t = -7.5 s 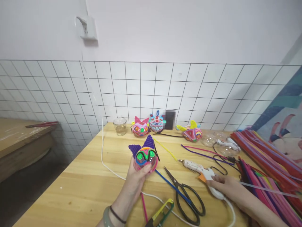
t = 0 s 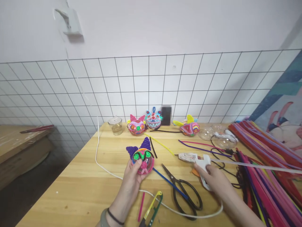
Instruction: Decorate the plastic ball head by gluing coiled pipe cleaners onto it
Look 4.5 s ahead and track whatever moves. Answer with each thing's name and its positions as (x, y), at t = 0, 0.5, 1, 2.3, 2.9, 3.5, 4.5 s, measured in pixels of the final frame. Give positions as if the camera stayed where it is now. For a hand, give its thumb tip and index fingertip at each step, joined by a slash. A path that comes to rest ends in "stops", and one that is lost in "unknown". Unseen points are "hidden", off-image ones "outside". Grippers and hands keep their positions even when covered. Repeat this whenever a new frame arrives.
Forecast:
decorated plastic ball head with purple ears: (143, 160) (133, 157) (122, 154) (152, 168) (153, 168) (152, 169) (148, 167)
white hot glue gun: (199, 161) (201, 168) stops
blue pipe cleaner: (171, 183) (171, 183) (141, 158) (171, 182) (172, 182) (172, 183) (159, 174)
left hand: (143, 159)/(142, 155) (133, 155)/(133, 151) (120, 151)/(120, 149) (150, 166)/(150, 159) (155, 170)/(152, 160) (157, 172)/(151, 162) (151, 166)/(149, 161)
right hand: (195, 164)/(204, 178) (172, 173)/(172, 178) (144, 156)/(145, 155) (161, 178)/(164, 188) (162, 177)/(165, 188) (160, 179)/(162, 191) (160, 179)/(158, 184)

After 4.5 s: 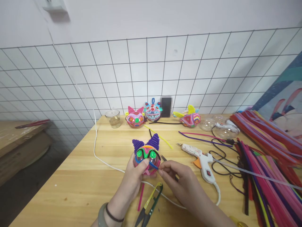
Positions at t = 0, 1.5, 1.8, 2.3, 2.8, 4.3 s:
right hand: (160, 171)/(158, 176) (161, 176)/(152, 172) (163, 176)/(152, 170) (163, 177)/(153, 170) (166, 176)/(155, 170) (162, 173)/(156, 167)

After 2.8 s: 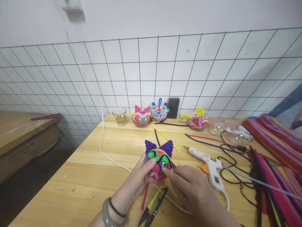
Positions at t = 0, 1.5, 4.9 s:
decorated plastic ball head with purple ears: (158, 163) (150, 158) (150, 158)
blue pipe cleaner: (162, 166) (164, 171) (170, 196)
left hand: (157, 158)/(160, 154) (154, 158)/(152, 150) (150, 163)/(150, 148)

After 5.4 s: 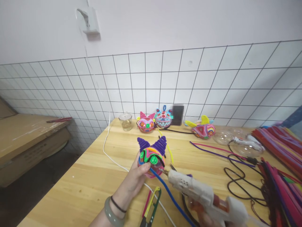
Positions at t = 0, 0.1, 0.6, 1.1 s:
blue pipe cleaner: (172, 197) (171, 198) (192, 191) (206, 180)
left hand: (150, 164)/(153, 155) (145, 159)/(150, 154) (147, 155)/(154, 157) (158, 162)/(154, 154)

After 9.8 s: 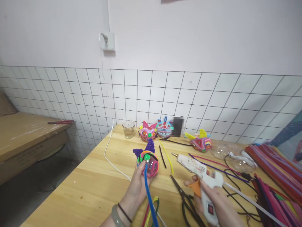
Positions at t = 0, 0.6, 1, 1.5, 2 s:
decorated plastic ball head with purple ears: (148, 164) (152, 166) (156, 170) (157, 171) (159, 173)
white hot glue gun: (203, 176) (204, 186) (206, 183) stops
blue pipe cleaner: (149, 197) (170, 202) (176, 206) (169, 185) (186, 189)
left hand: (146, 160)/(148, 159) (155, 167)/(149, 156) (162, 174)/(154, 159) (163, 174)/(156, 161) (163, 175)/(158, 161)
right hand: (199, 175)/(195, 183) (204, 187)/(214, 203) (166, 189)/(167, 195) (170, 183)/(171, 194) (173, 182)/(171, 188)

